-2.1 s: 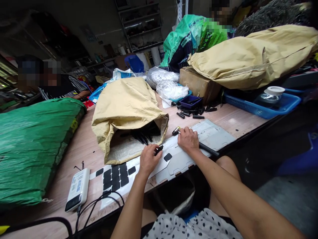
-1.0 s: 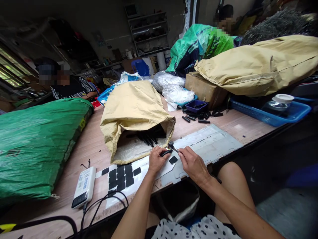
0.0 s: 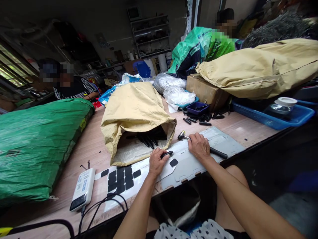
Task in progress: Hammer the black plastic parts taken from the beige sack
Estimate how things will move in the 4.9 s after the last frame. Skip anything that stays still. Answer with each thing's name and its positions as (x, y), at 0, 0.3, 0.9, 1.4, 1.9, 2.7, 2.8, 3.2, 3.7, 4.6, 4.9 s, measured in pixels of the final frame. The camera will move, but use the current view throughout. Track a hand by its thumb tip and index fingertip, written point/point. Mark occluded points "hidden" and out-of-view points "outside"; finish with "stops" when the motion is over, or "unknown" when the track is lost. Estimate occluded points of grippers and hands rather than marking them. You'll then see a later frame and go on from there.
small hammer with black handle: (201, 145) (200, 144) (200, 145) (200, 145) (200, 145) (200, 147) (199, 151) (191, 164) (194, 158) (203, 143) (202, 143)
bunch of black plastic parts: hidden hidden hidden hidden (149, 147) (166, 155) (167, 156) (167, 156) (167, 156) (201, 214) hidden
left hand: (167, 156)/(168, 154) (166, 152)/(168, 154) (183, 191)/(179, 199) (167, 152)/(167, 158) (153, 149)/(151, 150) (168, 157)/(169, 154) (168, 157)/(169, 155) (168, 158)/(168, 155) (168, 158)/(168, 156) (199, 212)/(199, 208) (183, 196)/(180, 193)
right hand: (189, 140)/(190, 139) (188, 140)/(190, 139) (188, 140)/(190, 139) (188, 140)/(190, 139) (188, 140)/(190, 139) (190, 140)/(189, 140) (189, 143)/(187, 143) (181, 155)/(176, 151) (183, 150)/(178, 146) (191, 138)/(192, 136) (191, 138)/(192, 137)

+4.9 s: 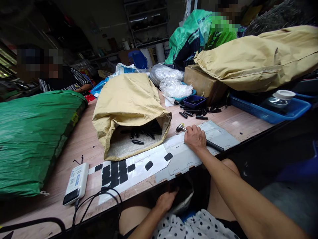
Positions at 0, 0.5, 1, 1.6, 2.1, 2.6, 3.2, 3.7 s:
small hammer with black handle: (198, 137) (198, 138) (197, 138) (197, 138) (195, 144) (183, 156) (196, 138) (193, 138)
bunch of black plastic parts: hidden hidden (138, 140) (162, 149) (162, 149) (161, 149) (162, 150) (163, 155)
left hand: (177, 188)/(174, 185) (144, 143)/(145, 148) (143, 141)/(141, 142) (164, 151)/(162, 148) (164, 151)/(162, 148) (164, 151)/(162, 149) (164, 152)/(162, 150) (165, 158)/(166, 155)
right hand: (186, 132)/(187, 131) (186, 132)/(187, 131) (186, 132)/(187, 131) (186, 132)/(187, 131) (185, 137)/(182, 135) (171, 149)/(168, 147) (184, 134)/(183, 132) (182, 133)/(183, 132)

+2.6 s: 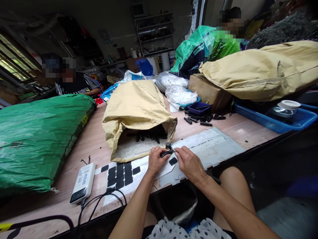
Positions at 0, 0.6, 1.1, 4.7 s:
small hammer with black handle: (188, 161) (200, 144) stops
bunch of black plastic parts: (166, 153) (167, 154) (169, 159) hidden
left hand: (169, 155)/(167, 153) (169, 157)/(167, 154) (171, 162)/(171, 159) unknown
right hand: (177, 153)/(174, 151) (189, 139)/(188, 137) stops

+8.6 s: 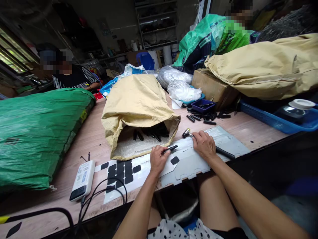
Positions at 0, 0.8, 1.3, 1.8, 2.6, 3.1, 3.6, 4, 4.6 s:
small hammer with black handle: (206, 144) (206, 143) (205, 143) (205, 144) (205, 144) (206, 144) (194, 160) (190, 162) (205, 146)
bunch of black plastic parts: (169, 149) (187, 194) hidden hidden hidden hidden hidden hidden hidden
left hand: (168, 151)/(169, 151) (182, 190)/(184, 189) (183, 195)/(179, 201) (140, 131)/(136, 129) (164, 152)/(164, 143) (169, 154)/(169, 151) (170, 154)/(170, 151) (170, 154)/(170, 151) (168, 157)/(169, 150)
right hand: (194, 138)/(192, 135) (193, 138)/(194, 136) (194, 138)/(194, 136) (193, 138)/(194, 136) (193, 138)/(194, 136) (195, 138)/(194, 136) (185, 153)/(180, 147) (181, 155)/(175, 148) (194, 139)/(191, 136)

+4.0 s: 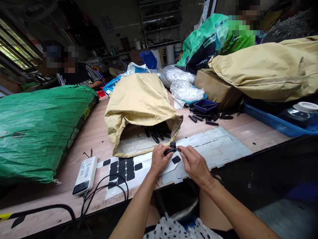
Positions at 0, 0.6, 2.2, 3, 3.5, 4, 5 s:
small hammer with black handle: (192, 161) (207, 147) stops
left hand: (172, 153)/(172, 150) (169, 156)/(171, 149) (183, 188)/(183, 197) (231, 198)/(226, 178) (234, 204)/(230, 184) (239, 210)/(232, 185) (157, 138)/(153, 141)
right hand: (183, 154)/(177, 147) (196, 139)/(193, 136) stops

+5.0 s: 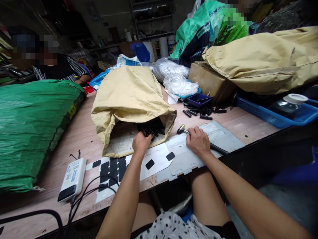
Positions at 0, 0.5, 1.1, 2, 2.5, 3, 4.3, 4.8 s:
small hammer with black handle: (200, 141) (201, 140) (198, 148) (194, 148) (201, 139) stops
bunch of black plastic parts: (147, 133) (167, 148) (166, 149) (166, 148) (166, 146) (163, 143) hidden hidden
left hand: (150, 135)/(146, 138) (165, 150)/(166, 148) (166, 152)/(165, 149) (165, 152)/(165, 148) (165, 148)/(165, 148) (158, 142)/(162, 150) unknown
right hand: (189, 135)/(189, 132) (188, 135)/(189, 133) (188, 140)/(184, 136) (184, 142)/(181, 137) (188, 134)/(189, 132) stops

